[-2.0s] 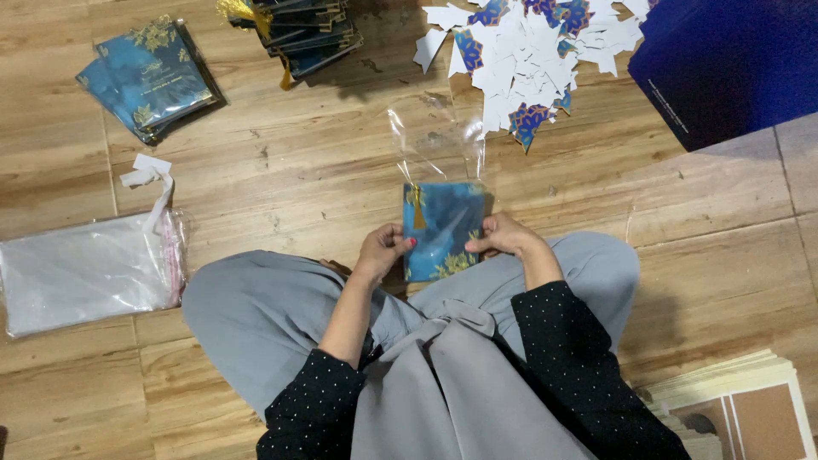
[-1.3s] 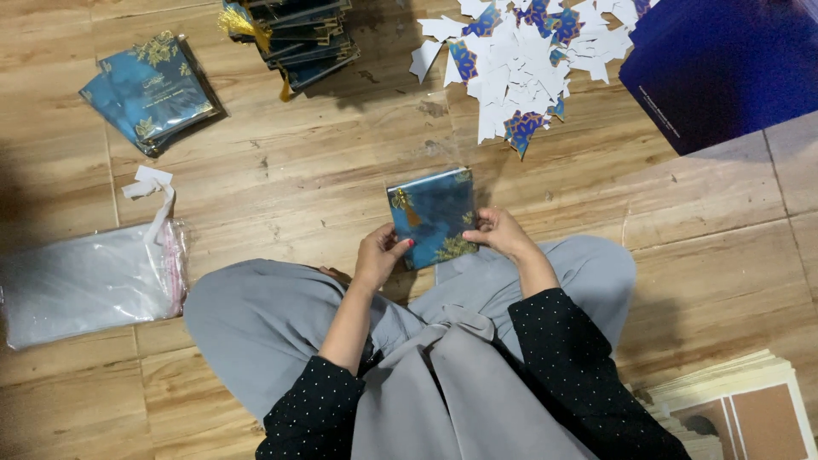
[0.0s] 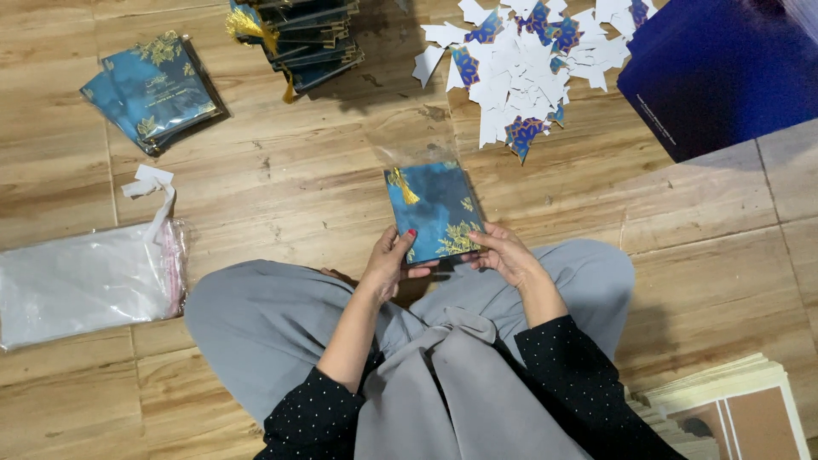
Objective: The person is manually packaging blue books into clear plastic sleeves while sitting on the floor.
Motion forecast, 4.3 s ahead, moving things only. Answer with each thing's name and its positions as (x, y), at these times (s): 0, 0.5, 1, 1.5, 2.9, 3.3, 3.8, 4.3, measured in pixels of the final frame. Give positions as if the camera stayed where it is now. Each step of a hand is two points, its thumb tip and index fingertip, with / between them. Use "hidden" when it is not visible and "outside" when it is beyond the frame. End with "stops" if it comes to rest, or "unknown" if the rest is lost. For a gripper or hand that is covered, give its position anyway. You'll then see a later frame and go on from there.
blue tasseled book in clear plastic sleeve: (433, 212) (430, 205) (430, 195) (430, 186) (429, 180) (429, 186) (408, 153) (358, 78)
tall stack of blue books with gold tassels: (303, 38) (303, 38) (303, 38) (303, 38) outside outside outside outside
left hand: (416, 230)/(417, 229) (419, 247)/(409, 235) (418, 240)/(411, 245) (415, 233)/(411, 244) (264, 11)/(296, 15) outside outside/(290, 9) (177, 208)/(192, 207)
right hand: (466, 235)/(464, 229) (459, 234)/(456, 228) (455, 236)/(461, 235) (460, 221)/(462, 230) (457, 222)/(456, 226) (458, 231)/(460, 236) (440, 186)/(439, 191) (438, 193)/(437, 188)

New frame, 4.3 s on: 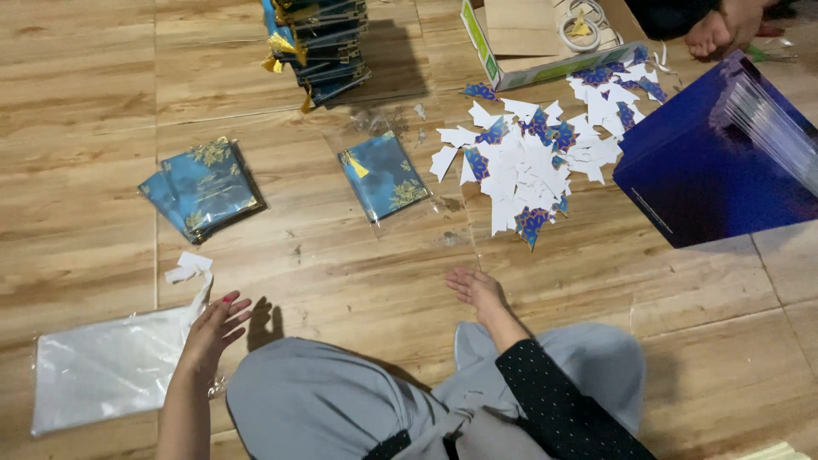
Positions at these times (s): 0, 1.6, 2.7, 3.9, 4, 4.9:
blue tasseled book in clear plastic sleeve: (382, 176) (382, 176) (383, 166) (403, 170) (401, 179) (396, 158)
pile of white and blue paper scraps: (537, 153) (537, 153) (568, 140) stops
right hand: (457, 275)/(455, 269) (419, 277)/(434, 268) (475, 154)/(478, 147) (439, 182)/(442, 187) (441, 186)/(442, 192) (427, 168)/(430, 178)

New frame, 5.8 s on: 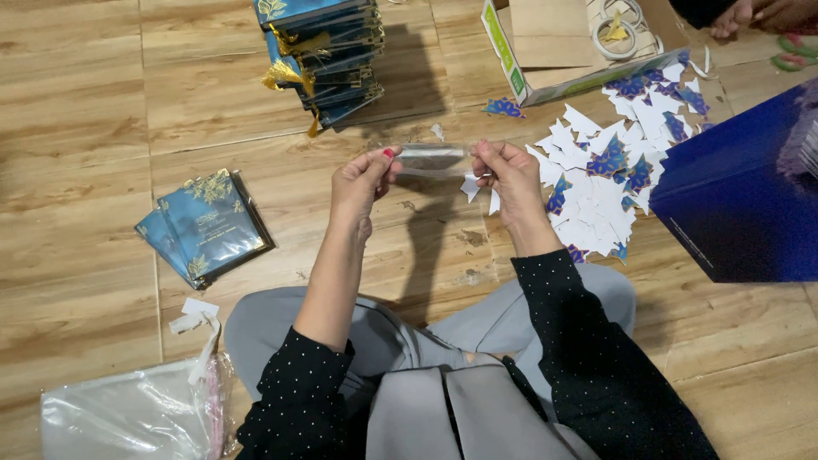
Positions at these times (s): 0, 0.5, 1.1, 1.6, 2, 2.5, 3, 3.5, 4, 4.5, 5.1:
blue tasseled book in clear plastic sleeve: (432, 160) (420, 194) (418, 194) (422, 197) (423, 199) (422, 195) (422, 198) (427, 201) stops
left hand: (392, 158)/(397, 156) (408, 260)/(394, 257) (393, 251)/(393, 256) (388, 256)/(389, 259) (386, 251)/(386, 253) (394, 253)/(391, 253) (395, 253)/(392, 255) (400, 262)/(396, 273) (415, 283)/(408, 285) (387, 288)/(378, 280) (405, 274)/(385, 267)
right hand: (478, 147)/(475, 156) (462, 249)/(462, 248) (462, 243)/(464, 246) (469, 251)/(467, 250) (465, 255)/(466, 257) (465, 252)/(466, 254) (460, 242)/(463, 247) (465, 256)/(468, 257) (475, 259)/(482, 244) (413, 291)/(414, 285) (412, 295)/(417, 293)

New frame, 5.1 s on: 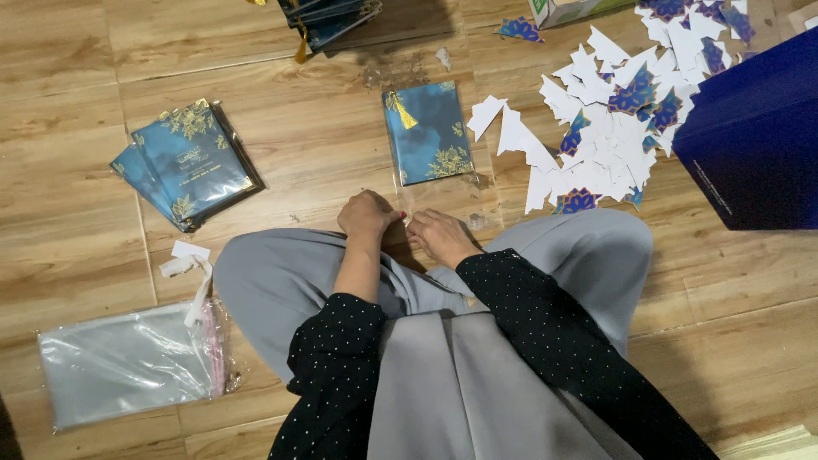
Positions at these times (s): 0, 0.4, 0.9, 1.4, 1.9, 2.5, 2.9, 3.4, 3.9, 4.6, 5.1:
left hand: (402, 217)/(380, 209) (397, 220)/(376, 205) (396, 218)/(372, 202) (397, 220)/(371, 203) (397, 219)/(369, 202) (396, 217)/(369, 202) (397, 217)/(368, 202) (396, 216)/(368, 202) (398, 218)/(369, 203) (405, 211)/(403, 154) (383, 228)/(349, 166)
right hand: (409, 239)/(414, 237) (419, 231)/(420, 231) (409, 237)/(412, 239) (416, 238)/(421, 236) (411, 235)/(416, 238) (412, 237)/(416, 238) (409, 237)/(415, 235) (409, 236)/(414, 235) (412, 243)/(417, 238) (461, 202)/(456, 172) (466, 202)/(459, 190)

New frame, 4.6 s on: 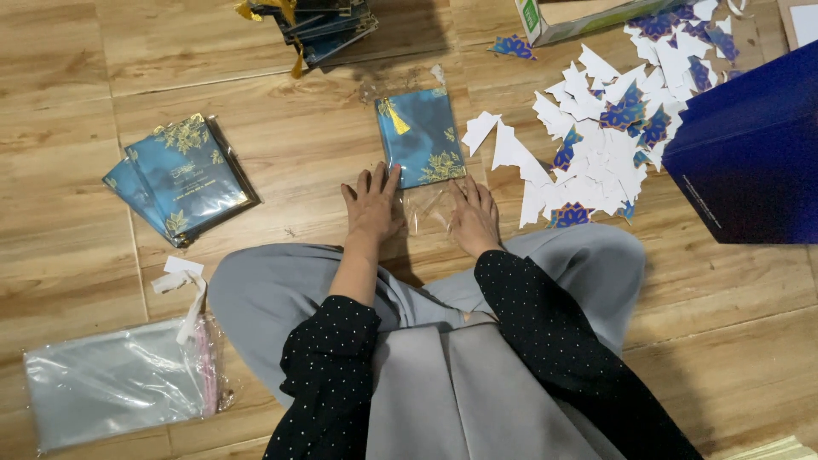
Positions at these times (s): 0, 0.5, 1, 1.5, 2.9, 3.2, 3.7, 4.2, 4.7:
left hand: (401, 225)/(399, 168) (378, 241)/(344, 179) (379, 226)/(348, 180) (393, 231)/(370, 177) (381, 242)/(370, 179) (396, 227)/(370, 178) (398, 232)/(370, 177) (392, 236)/(368, 178) (387, 208)/(378, 200)
right hand: (456, 215)/(451, 185) (461, 215)/(454, 203) (406, 234)/(412, 236) (411, 242)/(414, 242) (405, 240)/(409, 236) (405, 241)/(410, 237) (410, 253)/(412, 249) (571, 188)/(566, 192) (518, 170)/(513, 171)

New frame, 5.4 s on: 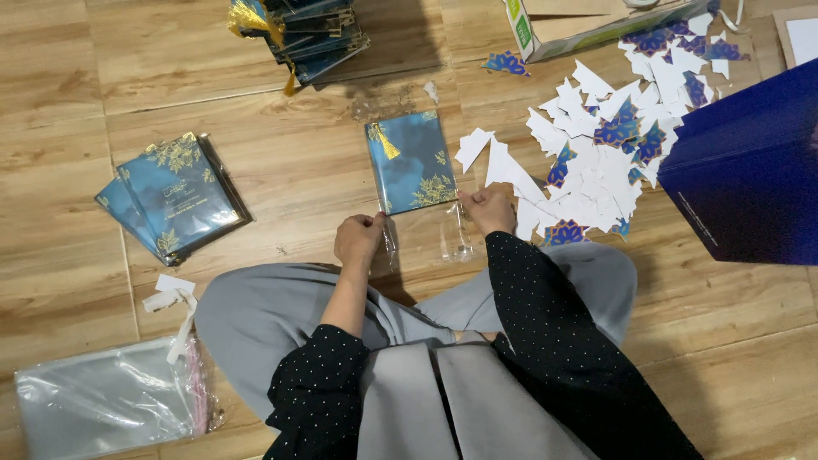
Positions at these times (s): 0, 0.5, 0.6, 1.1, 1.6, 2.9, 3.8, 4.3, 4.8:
left hand: (380, 221)/(380, 227) (379, 226)/(380, 231) (379, 227)/(380, 231) (381, 254)/(372, 220) (388, 238)/(386, 221) (384, 229)/(384, 233) (385, 230)/(381, 225) (384, 207)/(385, 206) (382, 191)/(380, 189)
right hand: (459, 197)/(469, 200) (458, 209)/(463, 208) (460, 210)/(463, 209) (462, 212)/(468, 205) (465, 213)/(457, 201) (457, 219)/(459, 216) (462, 214)/(460, 212) (455, 193)/(458, 188) (449, 179)/(452, 174)

